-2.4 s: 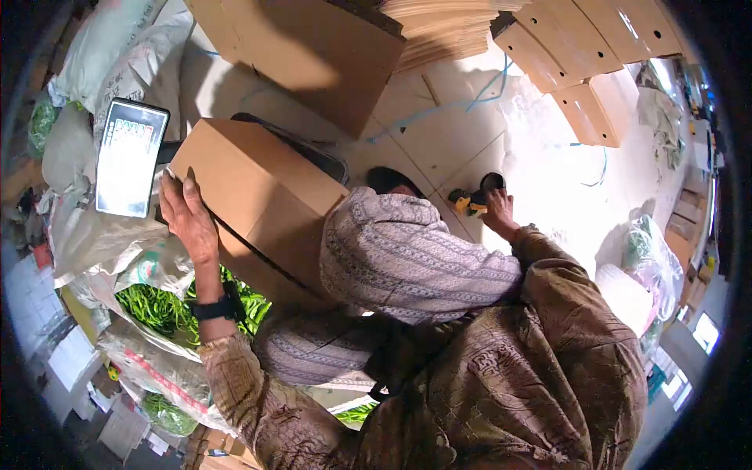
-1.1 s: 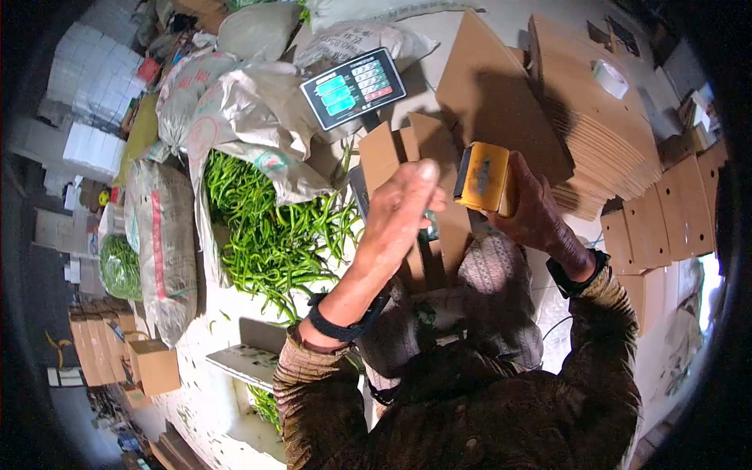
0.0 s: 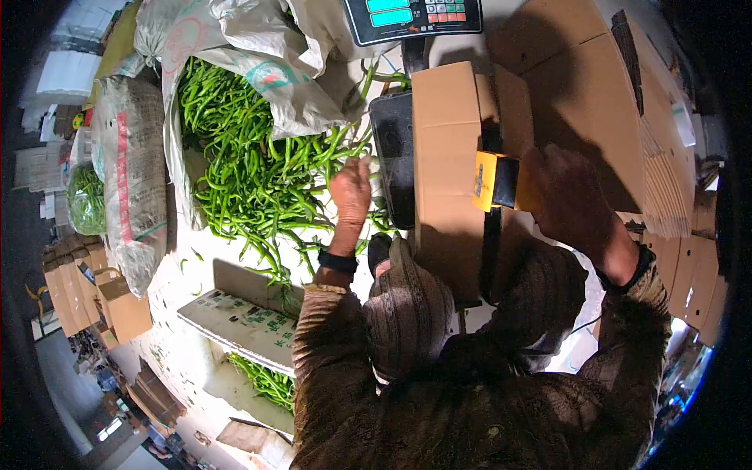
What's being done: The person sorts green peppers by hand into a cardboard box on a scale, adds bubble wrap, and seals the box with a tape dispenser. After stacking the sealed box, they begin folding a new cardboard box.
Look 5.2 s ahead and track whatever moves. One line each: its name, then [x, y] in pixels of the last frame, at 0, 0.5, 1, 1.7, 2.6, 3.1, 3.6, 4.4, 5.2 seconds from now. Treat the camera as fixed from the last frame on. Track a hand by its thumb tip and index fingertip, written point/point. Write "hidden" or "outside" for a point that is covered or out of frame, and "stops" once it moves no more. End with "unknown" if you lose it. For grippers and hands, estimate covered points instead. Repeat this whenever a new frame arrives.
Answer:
filled brown cardboard box: [468, 176] [468, 173] [494, 163] [483, 173] [473, 183] [442, 171] [434, 170] [467, 164] [418, 157]
yellow tape dispenser: [503, 182] [505, 186] [516, 191] [558, 191] [546, 191] [404, 154] [514, 187] [542, 182] [520, 186]
left hand: [366, 157]/[362, 170] [413, 159]/[409, 161] [519, 96]/[530, 74] [523, 101]/[532, 93] [417, 158]/[434, 161] [377, 150]/[376, 136] [376, 136]/[367, 128] [391, 133]/[421, 145] [362, 120]/[356, 121]
right hand: [541, 197]/[536, 162] [531, 192]/[536, 164] [543, 207]/[543, 166] [573, 209]/[575, 176] [563, 203]/[568, 169] [439, 163]/[416, 127] [537, 212]/[533, 176] [559, 199]/[561, 164] [532, 211]/[539, 179]

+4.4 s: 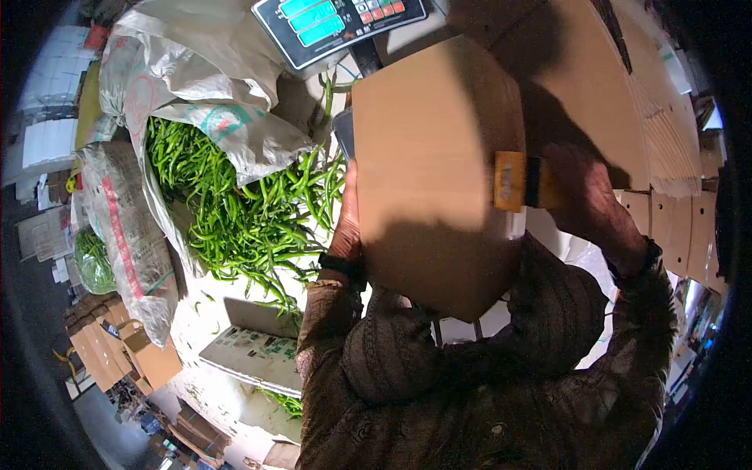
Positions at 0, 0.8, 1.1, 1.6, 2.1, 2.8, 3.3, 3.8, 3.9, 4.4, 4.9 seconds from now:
filled brown cardboard box: [435, 176] [369, 178] [353, 182] [353, 180] [391, 177] [468, 175] [427, 184] [435, 170] [439, 194] [425, 179] [425, 179]
yellow tape dispenser: [524, 182] [502, 185] [514, 196] [456, 178] [502, 189] [532, 210] [478, 104] [589, 197] [579, 207] [456, 187] [404, 218]
left hand: [349, 159]/[386, 160] [306, 161]/[309, 155] [302, 158]/[311, 165] [297, 160]/[310, 169] [321, 153]/[320, 141] [367, 242]/[381, 241] [325, 227]/[354, 217] [286, 134]/[312, 121] [302, 155]/[326, 143] [317, 218]/[324, 187] [323, 211]/[339, 224]
right hand: [547, 197]/[543, 158] [520, 211]/[523, 174] [530, 218]/[532, 184] [474, 191]/[471, 169] [500, 194]/[494, 167] [565, 215]/[545, 201] [511, 124]/[495, 99] [605, 198]/[591, 174] [601, 214]/[592, 191] [475, 230]/[479, 177] [442, 250]/[426, 196]

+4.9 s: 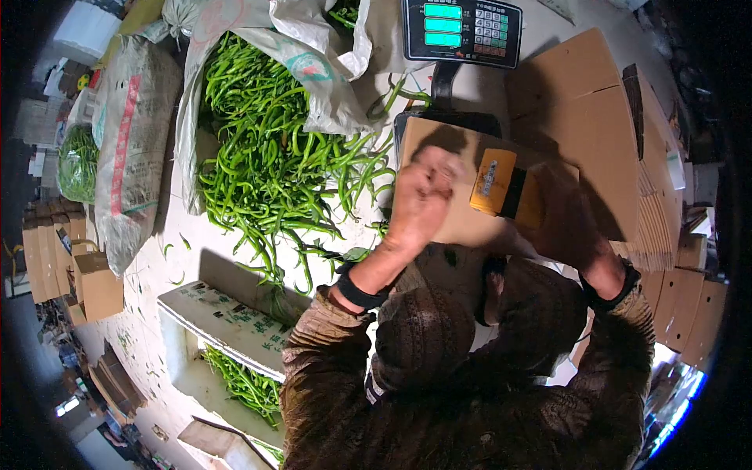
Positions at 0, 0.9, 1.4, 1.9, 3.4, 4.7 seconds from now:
filled brown cardboard box: [476, 188] [476, 188] [476, 188] [466, 192] [541, 197] [541, 204]
yellow tape dispenser: [505, 188] [506, 189] [504, 193] [505, 196] [553, 235] [544, 233]
left hand: [449, 160]/[452, 178] [330, 163]/[330, 174] [398, 178]/[391, 178] [395, 160]/[391, 157] [451, 130]/[436, 109] [445, 130]/[429, 104]
right hand: [522, 220]/[531, 175] [519, 212]/[515, 173] [518, 209]/[513, 169] [521, 209]/[518, 169] [565, 247]/[583, 222] [534, 229]/[540, 207]

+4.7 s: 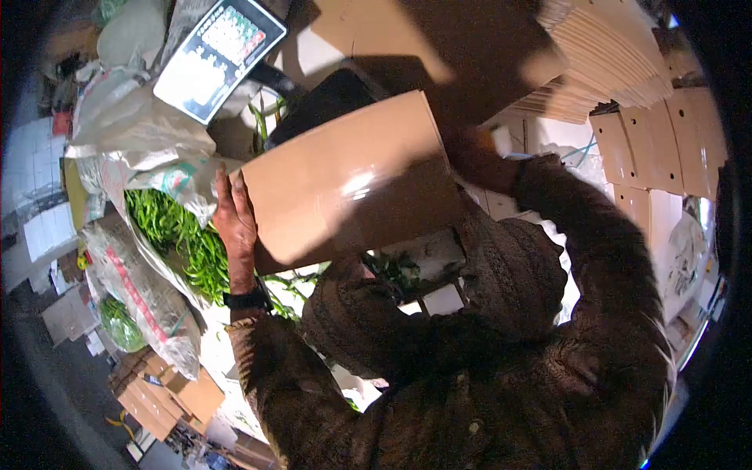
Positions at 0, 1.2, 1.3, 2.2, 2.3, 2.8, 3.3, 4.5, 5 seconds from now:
filled brown cardboard box: [350, 182] [619, 226] [715, 239] [702, 282] [702, 257] [701, 248] [695, 240] [695, 217] [697, 224]
yellow tape dispenser: [470, 147] hidden hidden [515, 150] stops
left hand: [239, 182]/[222, 166] [156, 236]/[153, 149] [79, 337]/[106, 68] [685, 260]/[674, 254] [681, 275]/[672, 261] [693, 298]/[687, 277] [677, 231]/[666, 208] [508, 223]/[506, 220] [559, 247]/[552, 253]
right hand: [445, 157]/[433, 131] [665, 168]/[636, 143] unknown

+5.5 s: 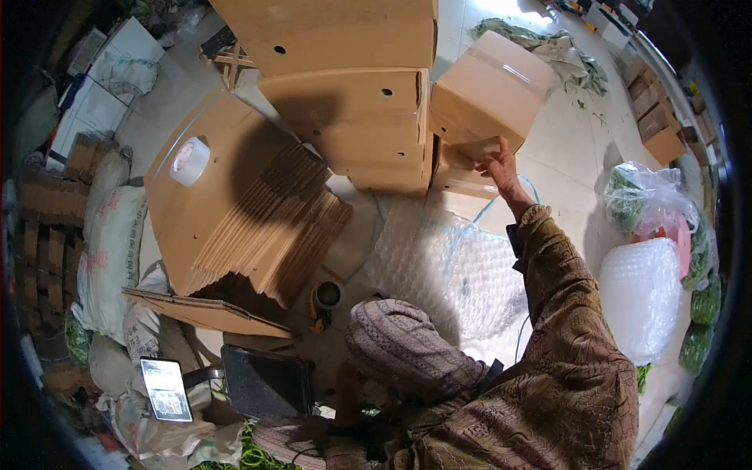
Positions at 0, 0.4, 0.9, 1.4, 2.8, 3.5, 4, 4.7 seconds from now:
filled brown cardboard box: [489, 96] [490, 116] stops
left hand: [351, 360]/[357, 361] [357, 360]/[363, 359] [336, 325]/[338, 318] [348, 186]/[333, 179] [346, 121]/[316, 118] [327, 89]/[325, 99] [327, 106]/[322, 108] [324, 114]/[322, 109]
right hand: [485, 156]/[493, 138] [516, 166]/[512, 167] [433, 209]/[435, 207] [403, 184]/[423, 166] [394, 130]/[423, 116] [397, 134]/[410, 131] [402, 141]/[431, 126] [430, 95]/[431, 91]

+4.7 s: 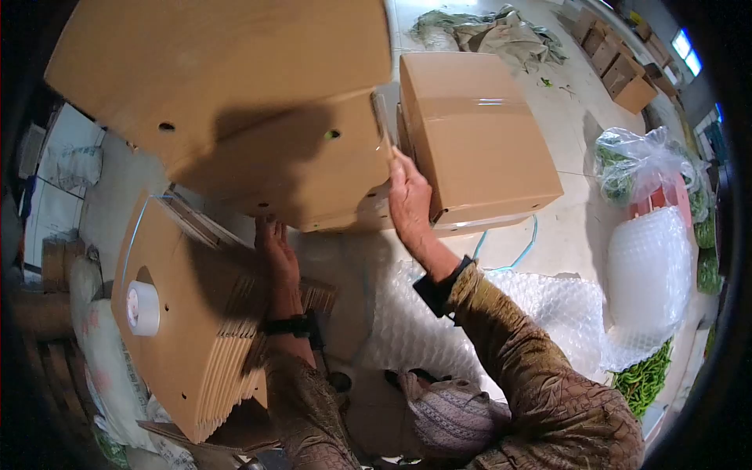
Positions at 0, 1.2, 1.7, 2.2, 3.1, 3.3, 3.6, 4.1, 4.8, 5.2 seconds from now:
foldable brown cardboard box: [194, 441] [194, 441] [194, 441] [226, 458] outside outside outside outside outside outside
left hand: [266, 216]/[263, 203] outside unknown
right hand: [398, 162]/[396, 150] [421, 338]/[413, 334] [259, 457]/[250, 442] [236, 467]/[220, 460] outside outside outside unknown

